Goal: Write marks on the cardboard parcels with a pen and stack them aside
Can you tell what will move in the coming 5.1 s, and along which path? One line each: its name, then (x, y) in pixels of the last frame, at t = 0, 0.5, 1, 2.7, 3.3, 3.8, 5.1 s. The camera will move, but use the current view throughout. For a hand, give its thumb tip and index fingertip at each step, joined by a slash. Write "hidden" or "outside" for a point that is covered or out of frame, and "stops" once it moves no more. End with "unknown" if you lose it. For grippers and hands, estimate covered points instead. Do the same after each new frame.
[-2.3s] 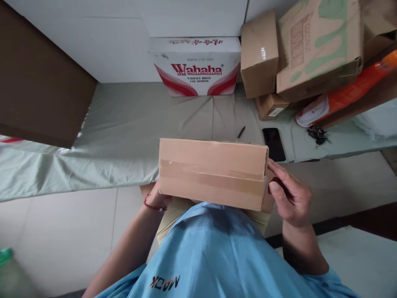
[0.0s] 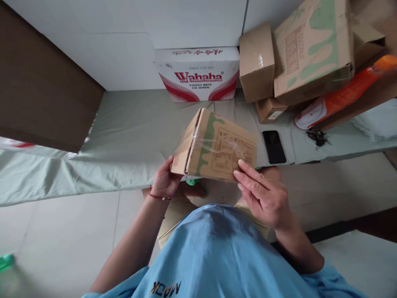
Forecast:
coconut-print cardboard box marked 2422: (214, 149) (186, 157) (208, 153) (188, 158) (196, 160) (199, 162) (197, 164)
pen: (241, 135) (241, 135) (241, 135) (241, 135) (242, 137) (257, 121) (240, 126)
right hand: (243, 185)/(231, 173) (212, 209)/(189, 207) (216, 168)/(190, 154) (227, 172)/(229, 150) (249, 141)/(243, 134) (251, 128)/(254, 129) (226, 126)/(225, 130)

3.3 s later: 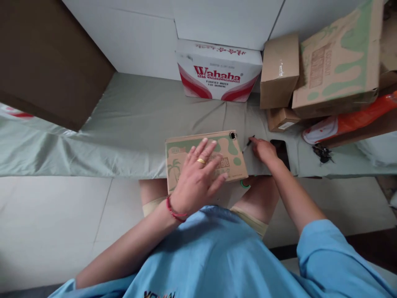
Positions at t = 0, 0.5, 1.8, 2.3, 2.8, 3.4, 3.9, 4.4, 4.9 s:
pen: (249, 142) (268, 129) (250, 131) (246, 131) (246, 130) (244, 130) (243, 130) (244, 131) (260, 137)
left hand: (224, 175)/(224, 159) (226, 184)/(235, 160) (228, 183)/(235, 161) unknown
right hand: (255, 147)/(250, 140) (261, 135)/(264, 136) (239, 130)/(237, 133) (238, 130)/(236, 133) (239, 129)/(236, 135) (242, 130)/(239, 137) (243, 130)/(239, 137) (245, 129)/(242, 134) (260, 132)/(257, 130)

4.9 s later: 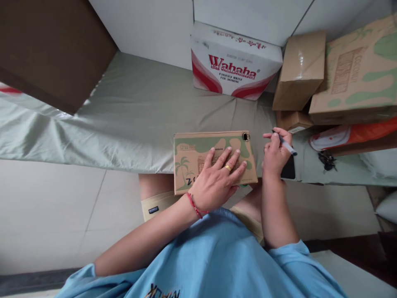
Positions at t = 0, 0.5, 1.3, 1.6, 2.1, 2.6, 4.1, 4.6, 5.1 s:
coconut-print cardboard box marked 2422: (214, 161) (211, 159) (211, 159) (210, 159) (210, 158) (211, 159) (212, 158) (220, 156) (223, 149)
pen: (284, 143) (272, 148) stops
black smartphone: (288, 166) (288, 161) (283, 169) (285, 174) (255, 161) (252, 160) (307, 160) stops
left hand: (236, 185)/(246, 164) (236, 185)/(244, 165) (235, 184)/(244, 165) (236, 184)/(243, 165) (235, 181)/(237, 161) (236, 181)/(238, 162) (184, 148)/(186, 150) unknown
right hand: (274, 135)/(271, 133) (271, 154)/(282, 145) (273, 174)/(289, 172) (274, 176)/(286, 174) (242, 172)/(265, 158) (239, 171)/(263, 157) (250, 181)/(249, 166) (259, 176)/(253, 171) (274, 169)/(267, 163)

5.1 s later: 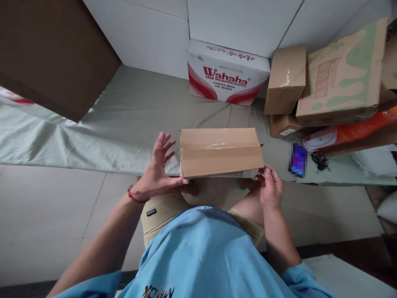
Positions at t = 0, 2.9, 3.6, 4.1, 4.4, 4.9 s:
coconut-print cardboard box marked 2422: (220, 152) (96, 69) stops
coconut-print cardboard box: (341, 74) (345, 77) (279, 139) (250, 160) (231, 174) (247, 172)
left hand: (189, 185)/(168, 138) (143, 123)/(136, 124) (143, 128)/(134, 125) (142, 128)/(132, 125) stops
right hand: (267, 169)/(260, 164) (346, 112)/(378, 105) (319, 165)/(308, 153) unknown

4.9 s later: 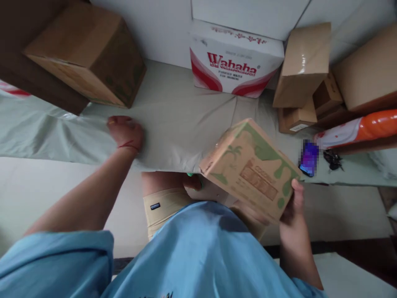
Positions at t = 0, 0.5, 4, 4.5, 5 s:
coconut-print cardboard box: (251, 171) (224, 175) (238, 165) (245, 171) (247, 169)
pen: (263, 143) (263, 143) (263, 143) (288, 132) (327, 114)
left hand: (138, 124)/(130, 118) (190, 160)/(190, 151) (224, 209)/(220, 170) (237, 218)/(240, 181) (253, 220)/(250, 171)

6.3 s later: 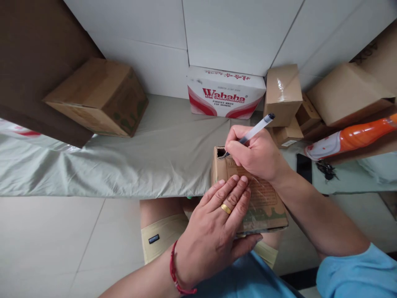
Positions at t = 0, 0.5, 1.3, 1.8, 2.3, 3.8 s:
coconut-print cardboard box: (249, 190) (248, 190) (249, 189) (251, 190) (248, 184) (254, 179)
pen: (249, 135) (310, 128) hidden hidden hidden hidden
black smartphone: (304, 168) (304, 168) (303, 167) (305, 172) (299, 182) (304, 173)
left hand: (263, 238)/(251, 191) (262, 235)/(251, 191) (247, 228)/(250, 209) (238, 233)/(246, 215) (245, 229)/(257, 214) (220, 214)/(207, 194)
right hand: (228, 144)/(235, 155) (282, 115)/(276, 114) (291, 171)/(311, 175) (294, 172)/(316, 176) (278, 199)/(304, 170) (294, 175)/(312, 175)

